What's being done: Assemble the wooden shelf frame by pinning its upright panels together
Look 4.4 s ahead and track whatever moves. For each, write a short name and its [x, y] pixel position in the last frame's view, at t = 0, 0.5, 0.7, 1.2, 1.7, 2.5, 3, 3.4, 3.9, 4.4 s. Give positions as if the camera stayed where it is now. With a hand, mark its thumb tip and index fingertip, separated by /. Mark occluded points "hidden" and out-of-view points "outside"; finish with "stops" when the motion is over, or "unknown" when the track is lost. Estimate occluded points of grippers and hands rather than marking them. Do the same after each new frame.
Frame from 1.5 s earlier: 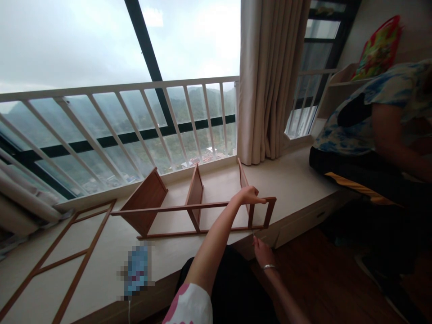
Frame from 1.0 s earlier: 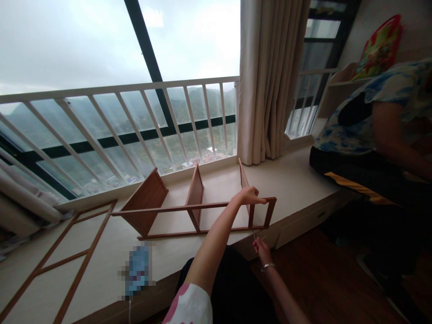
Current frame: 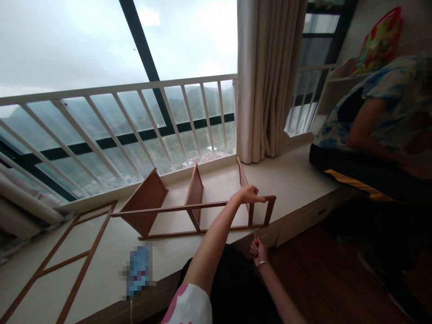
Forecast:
small screwdriver: [256, 239] [256, 241] [257, 238] [256, 238] [254, 237] [255, 238] [255, 247] [255, 255] [262, 258] [270, 262]
left hand: [265, 202]/[255, 200] [265, 202]/[255, 200] [265, 202]/[255, 200] [265, 202]/[254, 200] [264, 203]/[254, 201] [266, 203]/[257, 201] [265, 203]/[257, 201] [267, 203]/[257, 201] [264, 192]/[260, 195] [254, 189]/[248, 181]

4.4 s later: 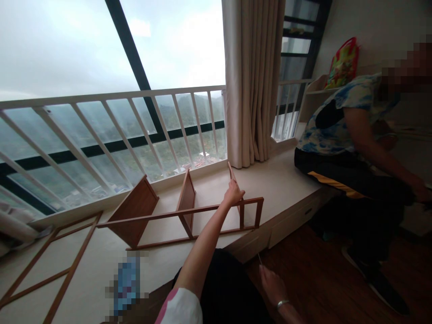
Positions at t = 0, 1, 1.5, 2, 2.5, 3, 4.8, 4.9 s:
small screwdriver: [261, 261] [253, 190] [254, 190] [252, 190] [254, 235] [250, 239] hidden [245, 241]
right hand: [263, 267]/[259, 273] [253, 193]/[252, 196] [253, 193]/[251, 196] [253, 194]/[251, 195] [254, 238]/[252, 242] [250, 238]/[249, 245] unknown

